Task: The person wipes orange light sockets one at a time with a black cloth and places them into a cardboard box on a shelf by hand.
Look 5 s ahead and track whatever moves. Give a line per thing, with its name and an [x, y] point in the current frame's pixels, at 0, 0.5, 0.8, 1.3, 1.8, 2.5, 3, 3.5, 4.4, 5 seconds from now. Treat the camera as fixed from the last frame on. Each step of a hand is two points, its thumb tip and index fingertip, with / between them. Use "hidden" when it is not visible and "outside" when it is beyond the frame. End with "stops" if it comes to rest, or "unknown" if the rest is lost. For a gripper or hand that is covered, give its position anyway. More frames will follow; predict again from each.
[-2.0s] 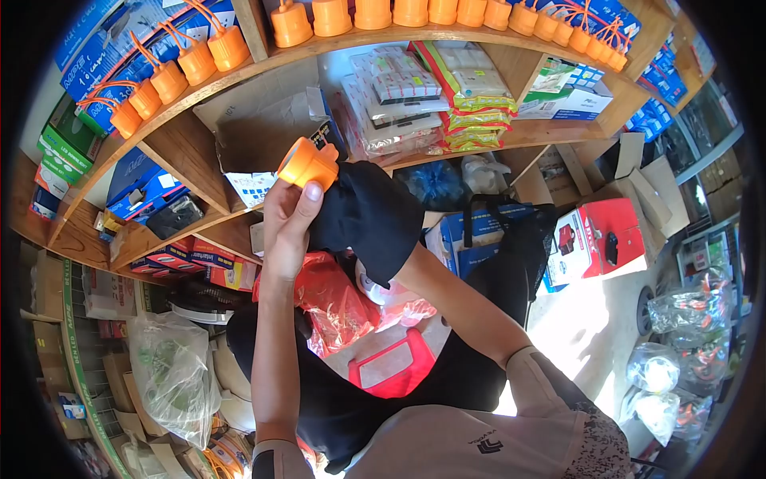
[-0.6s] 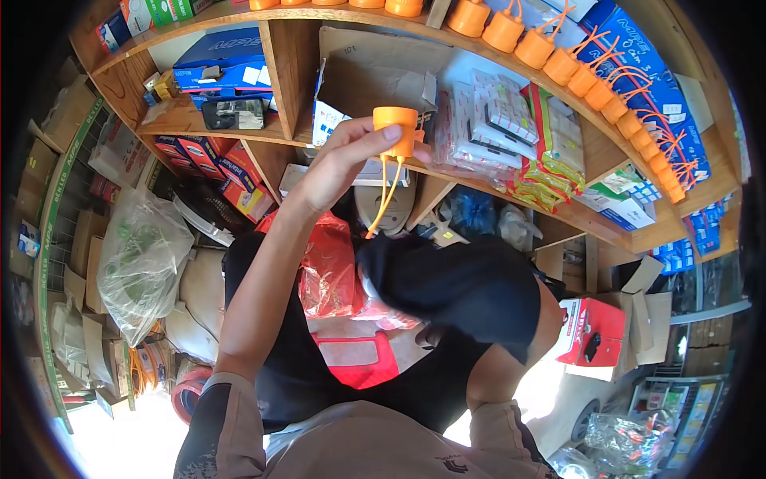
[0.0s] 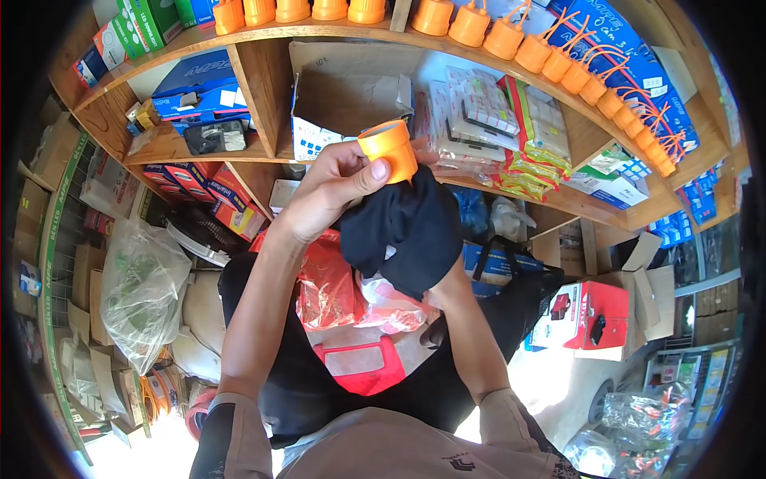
orange light socket with wires: [389, 151] [272, 98] [394, 163] [444, 151] [412, 150] [430, 165] [426, 149] [389, 143] [380, 141] [409, 166]
black cloth: [405, 230] [401, 264] [436, 223] [435, 204] [429, 199] [416, 203] [428, 204] [411, 205] [393, 216] [434, 201]
left hand: [390, 166]/[419, 152] [265, 94]/[302, 106] [391, 169]/[404, 132] [390, 191]/[398, 169] [415, 190]/[400, 143] [407, 179]/[408, 160] [397, 190]/[406, 147] [414, 198]/[395, 150] [391, 183]/[393, 160] [399, 180]/[395, 147]
right hand: [378, 205]/[386, 188] [377, 251]/[378, 238] [388, 218]/[394, 178] [418, 203]/[430, 174] [398, 189]/[412, 150] [405, 203]/[425, 162] [421, 186]/[426, 164] [403, 194]/[419, 158] [394, 200]/[415, 164] [393, 191]/[419, 147]

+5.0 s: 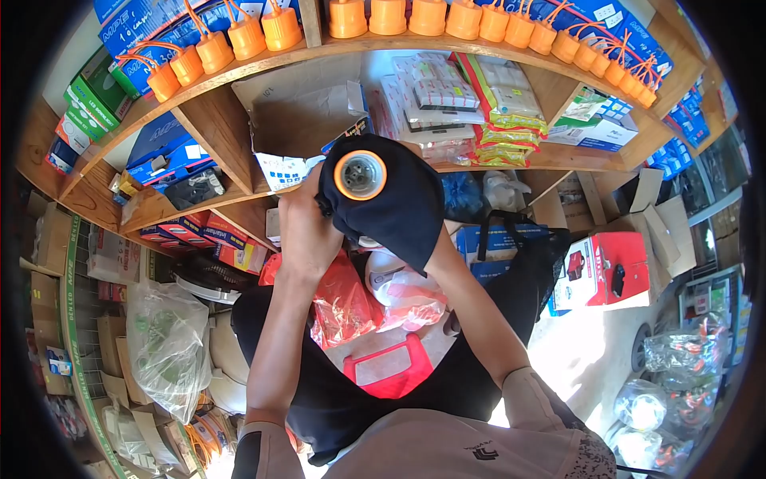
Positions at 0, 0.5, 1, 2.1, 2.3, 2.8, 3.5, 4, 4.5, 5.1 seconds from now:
orange light socket with wires: [359, 176] [393, 150] [315, 177] [370, 179] [373, 164] [368, 167] [351, 161] [366, 169] [372, 174] [369, 180]
black cloth: [393, 204] [397, 205] [389, 210] [398, 213] [394, 209] [403, 213] [391, 204] [415, 196] [405, 214] [405, 217]
left hand: [355, 192]/[343, 161] [305, 186]/[311, 130] [259, 157]/[348, 156] [335, 181]/[361, 183] [344, 172]/[342, 170] [363, 193]/[362, 148] [336, 167]/[354, 160] [376, 205]/[364, 174] [366, 196]/[364, 167] [347, 174]/[371, 198]
right hand: [348, 207]/[361, 156] [377, 174]/[373, 154] [368, 196]/[368, 166] [360, 199]/[364, 152] [356, 199]/[363, 169] [365, 204]/[369, 194] [368, 193]/[369, 154] [381, 193]/[383, 149] [374, 205]/[373, 149] [373, 202]/[359, 175]

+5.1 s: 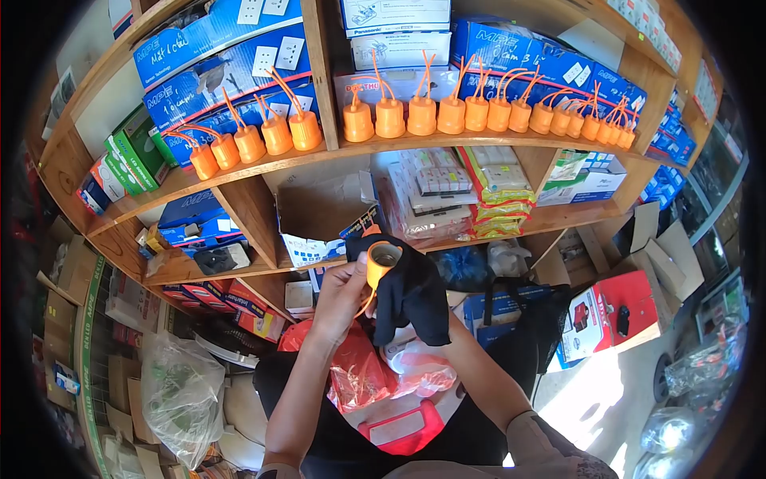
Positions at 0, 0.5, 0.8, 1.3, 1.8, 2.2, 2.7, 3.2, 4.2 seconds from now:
orange light socket with wires: [381, 262] [384, 246] [379, 250] [367, 278] [358, 262] [337, 254] [268, 237] [346, 266] [346, 262]
black cloth: [410, 291] [414, 286] [409, 288] [407, 303] [397, 299] [384, 303] [402, 294] [403, 295] [463, 259]
left hand: [363, 258]/[383, 276] [380, 268]/[377, 279] [391, 271]/[371, 225] [385, 307]/[379, 251] [363, 280]/[357, 262] [343, 263]/[334, 249] [256, 240]/[270, 219] [321, 255]/[352, 259] [325, 244]/[357, 251]
right hand: [384, 280]/[372, 257] [383, 282]/[379, 256] [388, 273]/[381, 251] [377, 305]/[366, 268] [374, 286]/[365, 249] [365, 296]/[352, 272] [378, 281]/[371, 272] [371, 308]/[370, 276] [411, 286]/[401, 271]

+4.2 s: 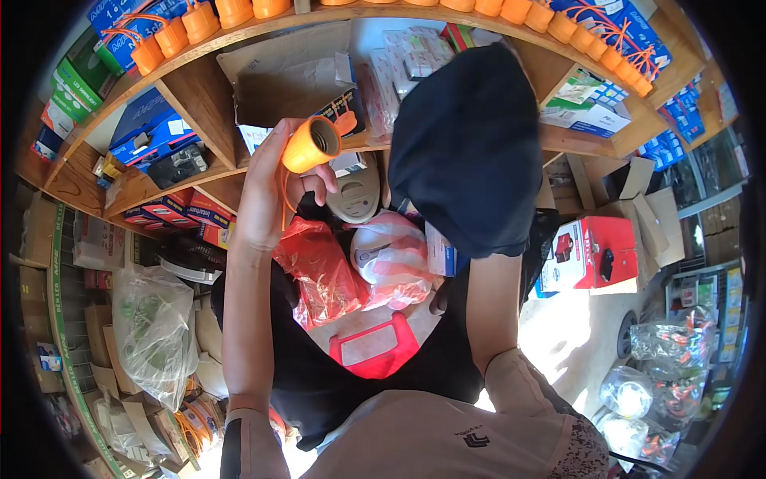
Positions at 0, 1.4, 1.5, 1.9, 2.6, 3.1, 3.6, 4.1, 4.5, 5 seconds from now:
orange light socket with wires: [310, 145] [327, 180] [315, 166] [314, 166] [329, 149] [334, 146] [336, 146] [333, 147] [327, 143] [334, 137]
black cloth: [467, 150] [425, 171] [421, 178] [372, 187] [382, 158] [385, 167] [391, 158] [387, 160] [387, 170] [390, 165]
left hand: [282, 122]/[325, 132] [368, 211]/[356, 165] [357, 189]/[343, 152] [291, 131]/[325, 149] [338, 155]/[332, 137] [341, 161]/[341, 140] [342, 164]/[333, 134] [341, 166]/[327, 132] [343, 166]/[317, 127] [335, 141]/[336, 125]
right hand: [395, 178]/[383, 157] [420, 151]/[406, 127] [410, 160]/[398, 131] [356, 212]/[348, 168] [352, 178]/[362, 152] [363, 177]/[372, 157] [362, 178]/[371, 161] [361, 168]/[369, 152] [363, 177]/[369, 145] [366, 169]/[371, 139]

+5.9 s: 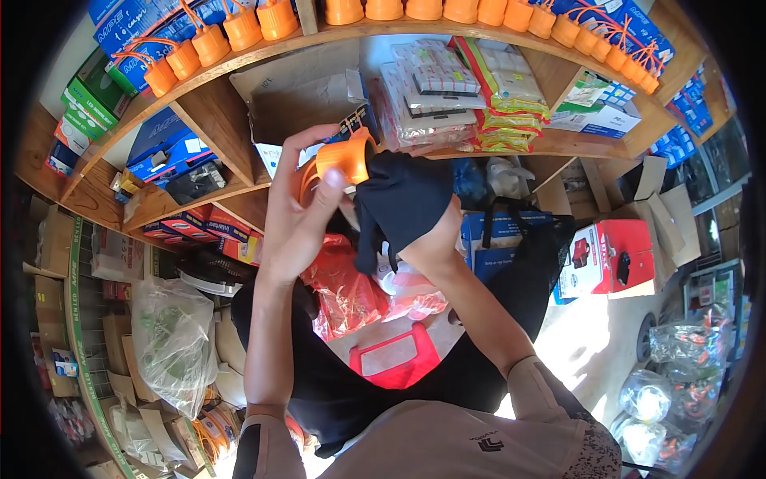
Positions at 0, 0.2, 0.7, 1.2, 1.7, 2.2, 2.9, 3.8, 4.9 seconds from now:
orange light socket with wires: [342, 162] [338, 181] [328, 189] [325, 183] [304, 193] [303, 191] [321, 217] [331, 184] [339, 171]
black cloth: [403, 201] [398, 214] [388, 210] [382, 212] [439, 161] [446, 188] [396, 214] [392, 198] [402, 196]
left hand: [316, 148]/[351, 147] [303, 155]/[356, 167] [298, 154]/[352, 178] [293, 146]/[348, 165] [260, 156]/[325, 194] [264, 159]/[327, 185] [314, 166]/[344, 205] [320, 158]/[331, 171] [343, 193]/[334, 167]
right hand: [362, 205]/[371, 180] [354, 224]/[356, 203] [355, 223]/[349, 202] [351, 231]/[345, 207] [435, 165]/[434, 137] [418, 180]/[422, 135] [364, 212]/[347, 202] [371, 172]/[350, 156] [376, 189]/[372, 159]

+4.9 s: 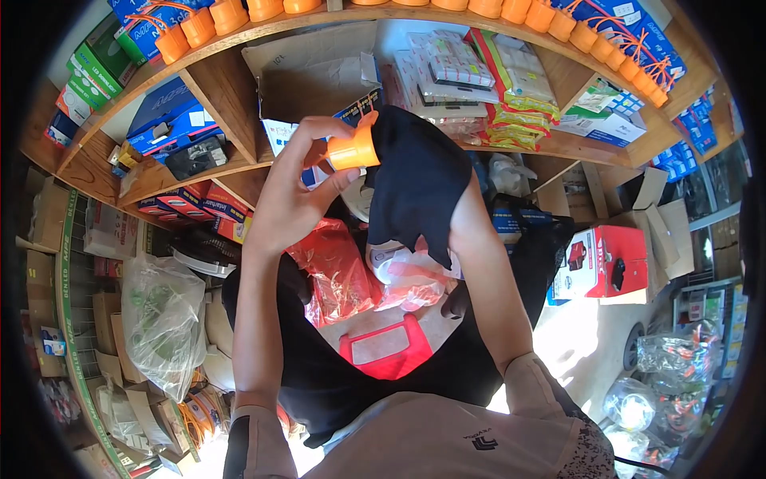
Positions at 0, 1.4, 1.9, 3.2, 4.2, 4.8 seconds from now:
orange light socket with wires: [354, 148] [350, 153] [353, 157] [361, 139] [399, 164] [363, 163]
black cloth: [416, 180] [396, 188] [408, 172] [404, 172] [384, 222] [419, 224]
left hand: [356, 172]/[350, 144] [346, 159]/[344, 133] [368, 168]/[357, 124] [339, 134]/[357, 99] [374, 188]/[384, 145] [367, 183]/[366, 159]
right hand: [392, 170]/[388, 140] [373, 188]/[378, 133] [385, 180]/[384, 149] [371, 167]/[375, 138] [369, 210]/[381, 154] [404, 188]/[384, 165]

